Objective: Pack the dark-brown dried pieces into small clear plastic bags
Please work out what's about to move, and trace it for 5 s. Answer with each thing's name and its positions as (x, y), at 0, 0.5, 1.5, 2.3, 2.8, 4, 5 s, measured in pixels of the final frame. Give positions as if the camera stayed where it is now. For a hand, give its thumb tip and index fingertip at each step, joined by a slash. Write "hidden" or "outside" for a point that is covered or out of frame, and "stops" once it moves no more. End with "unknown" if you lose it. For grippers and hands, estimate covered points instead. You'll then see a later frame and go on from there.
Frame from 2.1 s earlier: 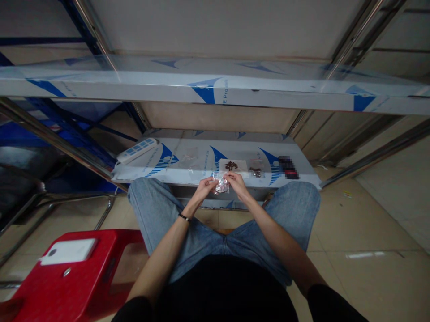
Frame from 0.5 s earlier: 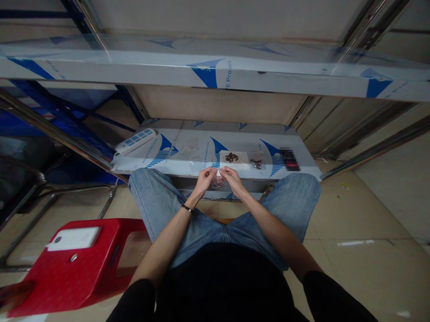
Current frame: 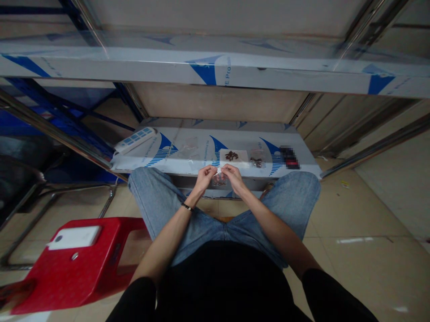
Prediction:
small clear plastic bag: (220, 178) (219, 178) (221, 177) (249, 170) (259, 158) stops
small clear plastic bag: hidden hidden hidden hidden (198, 166) (212, 164) (219, 177)
left hand: (218, 168)/(218, 174) (219, 170)/(218, 174) (219, 170)/(218, 175) (221, 175)/(220, 182) (199, 177)/(201, 168) (211, 167)/(213, 167) (224, 182)/(223, 177)
right hand: (220, 168)/(222, 173) (218, 170)/(220, 175) (219, 169)/(220, 174) (249, 161)/(251, 165) (264, 152)/(261, 151) (235, 168)/(236, 158) (221, 179)/(224, 180)

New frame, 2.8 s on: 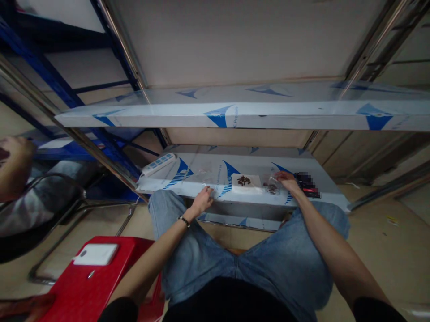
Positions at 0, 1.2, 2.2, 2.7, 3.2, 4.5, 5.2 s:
small clear plastic bag: (211, 190) (224, 189) (231, 202) (232, 202) (232, 204) (232, 210) (229, 211)
left hand: (211, 200)/(214, 191) (223, 191)/(225, 191) (236, 207)/(235, 202) (236, 204)/(234, 209) (233, 205)/(230, 206) (233, 214)/(235, 211) (229, 212)/(233, 210)
right hand: (277, 178)/(275, 176) (248, 193)/(248, 183) (233, 204)/(236, 205) (235, 200)/(235, 199) (236, 203)/(234, 204) (235, 216)/(227, 217) (230, 218)/(226, 219)

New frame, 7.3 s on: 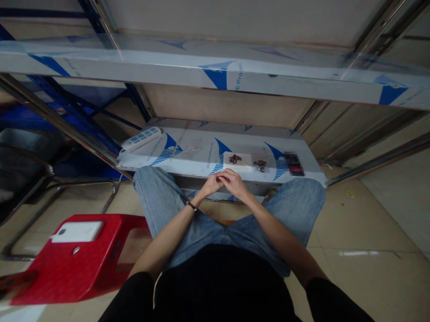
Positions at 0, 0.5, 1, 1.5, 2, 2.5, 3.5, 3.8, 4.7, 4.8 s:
dark-brown dried piece: hidden hidden (235, 160) (233, 162) (225, 170) (223, 174) hidden hidden hidden hidden
dark-brown dried piece: hidden hidden hidden hidden hidden hidden (237, 160) (237, 160) (231, 159) (227, 162)
left hand: (227, 183)/(228, 180) (229, 178)/(228, 178) (224, 174)/(225, 176) (223, 175)/(226, 174) (225, 175)/(227, 176) (228, 180)/(228, 178) (227, 177)/(228, 177) stops
right hand: (221, 178)/(216, 178) (228, 168)/(225, 168) (237, 163)/(233, 158) (234, 164)/(233, 164) (226, 168)/(225, 170) (223, 175)/(223, 175) (240, 164)/(237, 162) (239, 165)/(235, 162) (233, 161)/(231, 161) (228, 163)/(228, 163)

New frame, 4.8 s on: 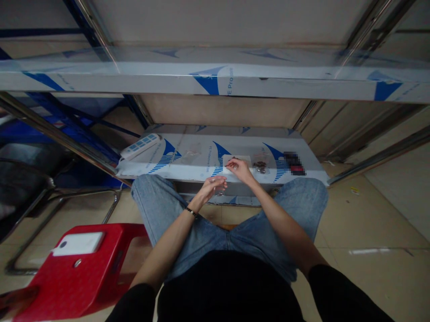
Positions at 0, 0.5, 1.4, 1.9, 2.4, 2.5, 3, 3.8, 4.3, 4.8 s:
dark-brown dried piece: (226, 165) (221, 177) hidden hidden hidden hidden hidden hidden hidden hidden
left hand: (225, 181)/(226, 179) (228, 184)/(228, 184) (219, 173)/(220, 172) (218, 174)/(218, 170) (220, 176)/(221, 177) (220, 176)/(221, 177) (221, 178)/(222, 178) stops
right hand: (228, 166)/(227, 166) (221, 177)/(219, 177) (235, 165)/(231, 164) (244, 162)/(241, 156) (242, 163)/(239, 162) stops

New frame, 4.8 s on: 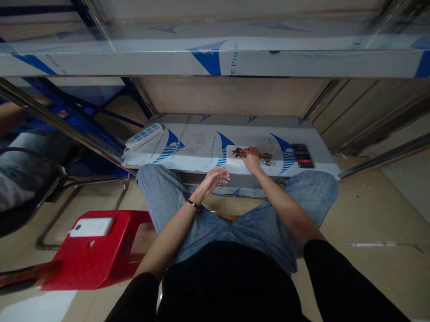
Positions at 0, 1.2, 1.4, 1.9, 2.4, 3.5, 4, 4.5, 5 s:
dark-brown dried piece: (242, 155) (238, 157) (233, 160) (225, 167) hidden hidden hidden hidden hidden
dark-brown dried piece: hidden hidden hidden hidden hidden (242, 154) (241, 154) (223, 175) hidden
left hand: (225, 171)/(225, 172) (227, 171)/(231, 169) (228, 172)/(232, 170) (231, 174)/(233, 175) (232, 176)/(232, 177) (226, 168)/(228, 168) (223, 167)/(227, 169) (231, 181)/(232, 180) (232, 179)/(233, 175)
right hand: (243, 154)/(242, 153) (240, 158)/(236, 157) (235, 161)/(230, 160) (228, 168)/(225, 168) (225, 170)/(223, 171) (245, 155)/(242, 152) (244, 156)/(241, 156) (224, 174)/(222, 175) (226, 174)/(224, 176)

